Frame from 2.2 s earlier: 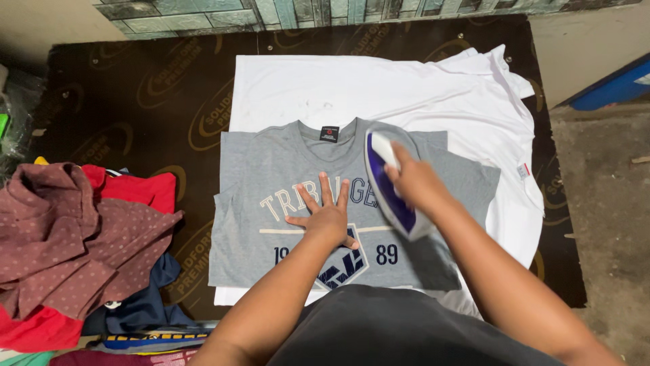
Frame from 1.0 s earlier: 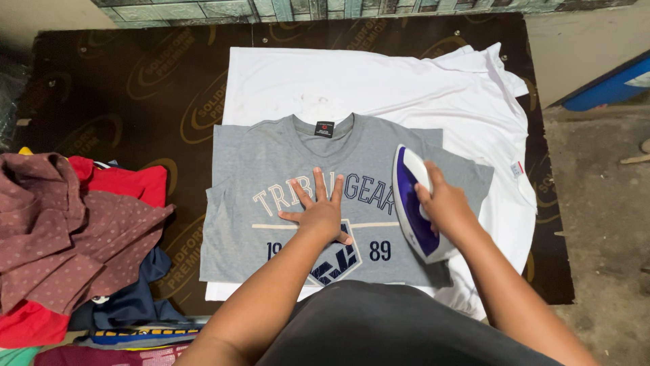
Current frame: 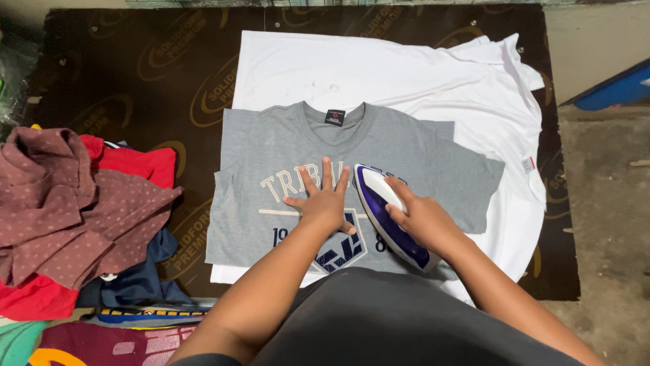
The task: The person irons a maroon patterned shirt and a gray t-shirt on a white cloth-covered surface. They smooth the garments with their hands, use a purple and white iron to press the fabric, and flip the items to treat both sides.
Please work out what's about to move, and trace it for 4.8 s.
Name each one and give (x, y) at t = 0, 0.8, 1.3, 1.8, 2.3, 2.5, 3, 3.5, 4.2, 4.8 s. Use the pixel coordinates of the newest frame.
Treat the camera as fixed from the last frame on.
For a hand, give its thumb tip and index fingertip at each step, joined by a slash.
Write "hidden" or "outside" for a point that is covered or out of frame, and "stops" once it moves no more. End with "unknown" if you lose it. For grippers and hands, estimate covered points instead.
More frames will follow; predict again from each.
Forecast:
purple and white iron: (398, 219) (395, 233) (403, 249) (432, 240) (440, 237) (432, 216) (387, 256) (342, 201) (309, 184) (300, 227)
left hand: (354, 236)/(347, 167) (361, 264)/(345, 196) (362, 267)/(345, 194) (376, 263)/(366, 196) (389, 268)/(388, 199) (391, 269)/(388, 200) (330, 257)/(306, 197) (295, 246)/(282, 184) (295, 248)/(286, 183) (247, 195)/(247, 173)
right hand: (384, 203)/(383, 168) (389, 222)/(390, 191) (392, 241)/(387, 207) (434, 230)/(441, 200) (435, 223)/(445, 197) (424, 197)/(432, 172) (383, 247)/(384, 214) (334, 183)/(345, 157) (307, 168)/(317, 144) (299, 228)/(288, 197)

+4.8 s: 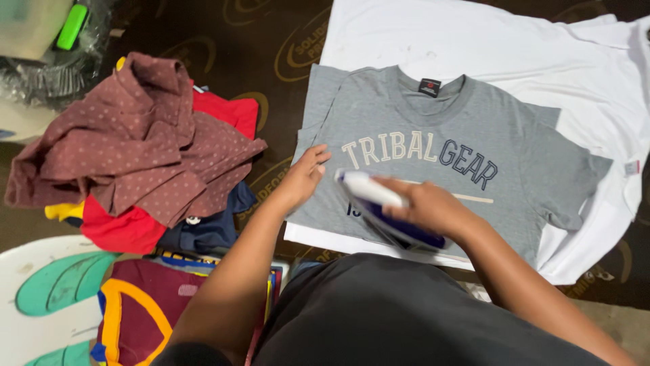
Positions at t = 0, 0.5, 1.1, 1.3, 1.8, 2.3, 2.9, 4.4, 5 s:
purple and white iron: (391, 211) (361, 217) (398, 189) (423, 168) (427, 164) (427, 164) (427, 164) (383, 162) (362, 144)
gray printed t-shirt: (431, 169) (431, 169) (431, 169) (431, 169) (435, 159) (430, 152) (413, 143) (410, 153) (410, 153)
left hand: (324, 170)/(325, 147) (328, 166)/(329, 150) (325, 180)/(329, 157) (329, 174)/(331, 156) (317, 125)/(322, 120) (337, 138)/(324, 131) (296, 136)/(297, 124) (342, 198)/(322, 140) (340, 199)/(322, 140)
right hand: (386, 212)/(375, 178) (353, 226)/(334, 196) (395, 180)/(397, 146) (419, 154)/(430, 129) (377, 92)/(378, 82) (365, 96)/(362, 88) (386, 113)/(385, 93) (375, 145)/(377, 117) (353, 133)/(352, 104)

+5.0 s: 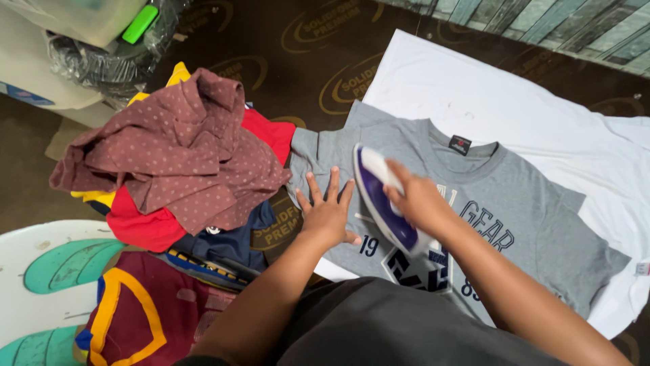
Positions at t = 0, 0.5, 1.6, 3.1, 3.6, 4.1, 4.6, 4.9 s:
purple and white iron: (391, 200) (368, 219) (424, 210) (452, 225) (489, 247) (519, 287) (515, 313) (519, 286)
left hand: (355, 244)/(350, 182) (300, 204)/(315, 172) (367, 226)/(373, 185) (404, 268)/(415, 201) (403, 275)/(416, 205) (437, 307)/(458, 244) (442, 310)/(463, 240) (442, 308)/(463, 240)
right hand: (385, 187)/(388, 158) (363, 212)/(357, 181) (420, 204)/(426, 174) (456, 214)/(470, 196) (494, 228)/(511, 210) (520, 264)/(538, 241) (512, 290)/(531, 264) (522, 266)/(541, 243)

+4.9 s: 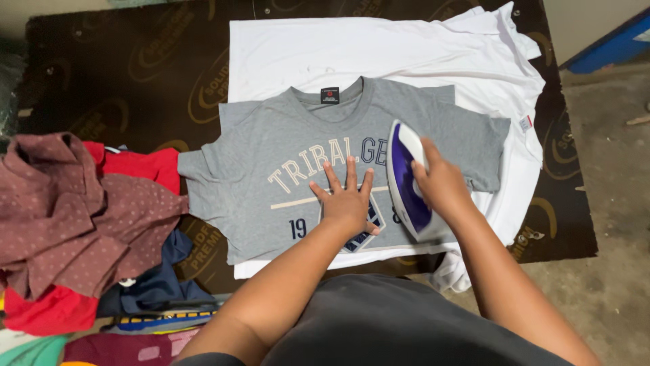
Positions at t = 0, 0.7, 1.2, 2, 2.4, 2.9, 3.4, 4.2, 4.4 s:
purple and white iron: (414, 183) (432, 189) (452, 202) (543, 207) (559, 210) (518, 199) (495, 208) stops
gray printed t-shirt: (340, 171) (340, 171) (340, 171) (348, 170) (323, 169) (317, 179) (309, 181) (322, 167) (319, 163)
left hand: (377, 236)/(370, 169) (378, 240)/(372, 172) (402, 237)/(403, 183) (464, 213)/(467, 202) (375, 151)/(369, 149) (387, 193)/(380, 185) (372, 152)/(369, 140) (303, 195)/(298, 184) (316, 205)/(304, 195)
right hand: (416, 166)/(426, 140) (430, 172)/(439, 143) (449, 185)/(457, 155) (549, 195)/(563, 174) (559, 194)/(573, 170) (508, 177)/(524, 147) (354, 254)/(356, 241) (371, 190)/(372, 168) (373, 210)/(369, 172)

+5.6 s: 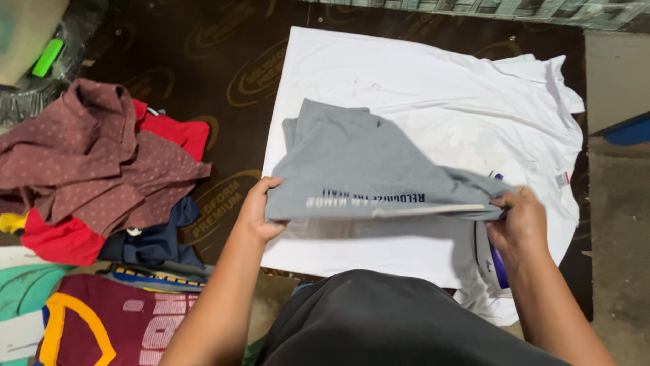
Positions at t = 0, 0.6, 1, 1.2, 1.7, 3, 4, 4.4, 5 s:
purple and white iron: (498, 244) (498, 244) (498, 244) (498, 244) (498, 244) (498, 244) (498, 244) (531, 241) (526, 238)
gray printed t-shirt: (371, 171) (414, 110) (382, 155) (377, 159) (379, 161) (368, 183) stops
left hand: (276, 184)/(289, 182) (303, 75)/(323, 79) (279, 172)/(276, 171) (280, 200)/(281, 209) (243, 189)/(248, 185) (315, 182)/(302, 155) (349, 183)/(341, 154) (421, 249)/(437, 222) (442, 249)/(467, 245)
right hand: (494, 196)/(497, 190) (541, 118)/(531, 110) (485, 212)/(496, 202) (458, 216)/(477, 215) (517, 236)/(510, 213) (410, 195)/(417, 171) (470, 181)/(480, 166) (527, 240)/(555, 235) (536, 232)/(542, 233)

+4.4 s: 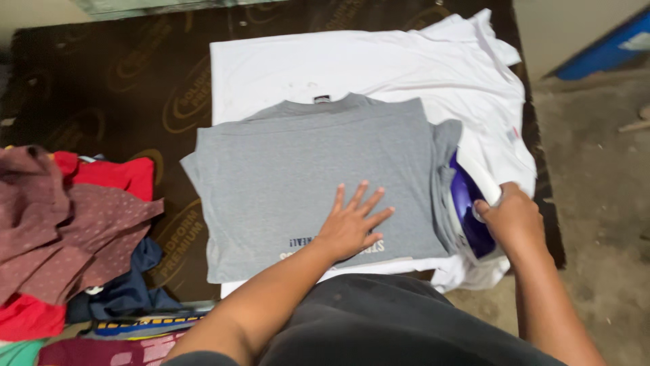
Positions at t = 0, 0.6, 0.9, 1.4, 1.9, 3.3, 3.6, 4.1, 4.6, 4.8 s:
purple and white iron: (477, 205) (468, 208) (419, 219) (405, 213) (386, 202) (404, 159) (395, 183) (367, 176) (364, 232) (335, 235)
left hand: (380, 238)/(390, 209) (400, 233)/(422, 224) (329, 251)/(323, 184) (324, 253)/(318, 180) (325, 254)/(319, 180) (323, 255)/(316, 181) (323, 256)/(317, 182) (324, 257)/(317, 183) (284, 261)/(285, 191) (278, 262)/(283, 192)
right hand: (475, 205)/(499, 193) (474, 199)/(483, 197) (417, 205)/(434, 204) (407, 200)/(425, 202) (388, 187)/(403, 189) (403, 138)/(420, 143) (395, 167)/(410, 170) (363, 163)/(378, 163) (353, 225)/(368, 210) (328, 233)/(339, 214)

